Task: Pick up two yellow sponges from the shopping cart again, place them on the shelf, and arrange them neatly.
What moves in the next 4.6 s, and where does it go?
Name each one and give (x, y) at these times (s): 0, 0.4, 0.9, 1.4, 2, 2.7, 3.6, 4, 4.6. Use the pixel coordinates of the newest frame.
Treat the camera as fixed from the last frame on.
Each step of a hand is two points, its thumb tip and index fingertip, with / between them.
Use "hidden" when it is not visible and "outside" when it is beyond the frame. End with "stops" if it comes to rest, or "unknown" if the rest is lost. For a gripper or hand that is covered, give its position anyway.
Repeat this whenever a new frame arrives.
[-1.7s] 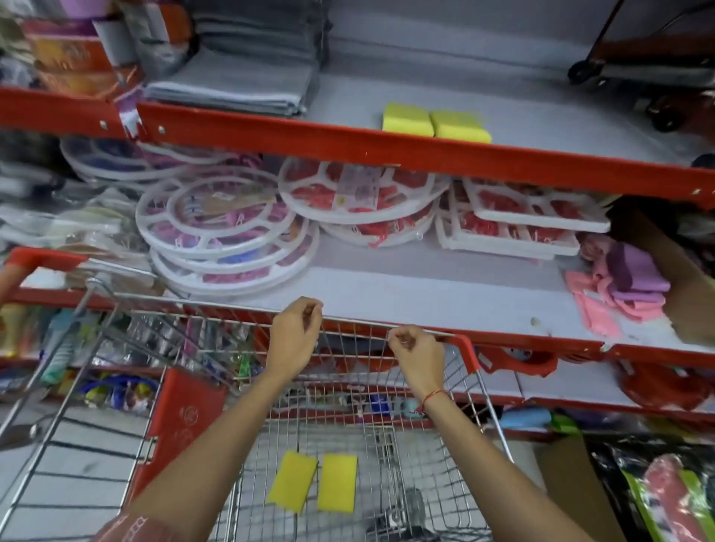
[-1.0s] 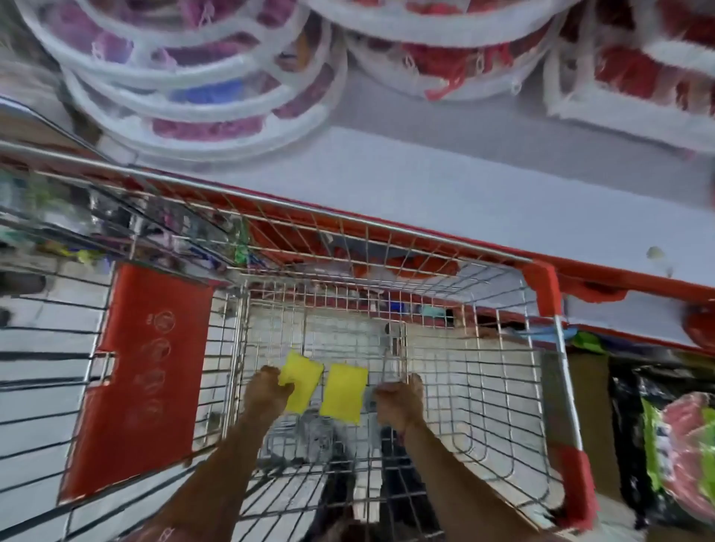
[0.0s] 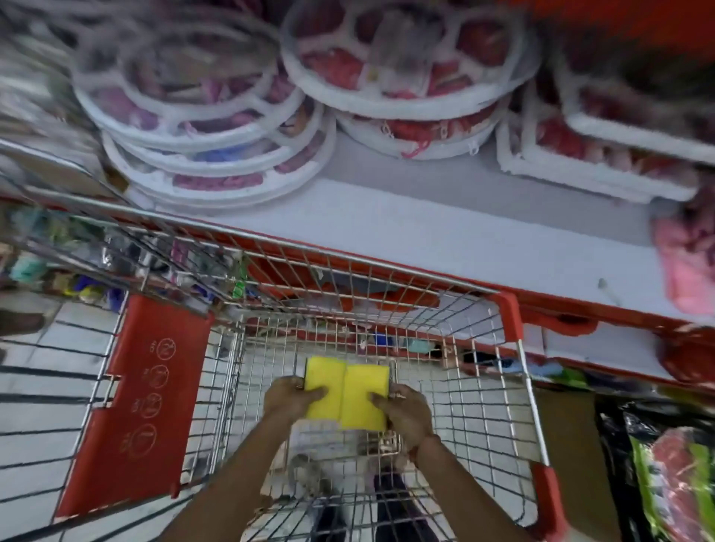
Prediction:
yellow sponge: (325, 388) (371, 327) (620, 108) outside outside outside outside outside outside
yellow sponge: (365, 396) (423, 335) (676, 161) outside outside outside outside outside hidden
left hand: (329, 388)/(311, 392) (370, 324)/(355, 324) (527, 129)/(504, 137) outside outside outside outside outside outside
right hand: (367, 397)/(379, 390) (435, 338)/(438, 330) (696, 149)/(654, 164) outside outside outside outside outside outside

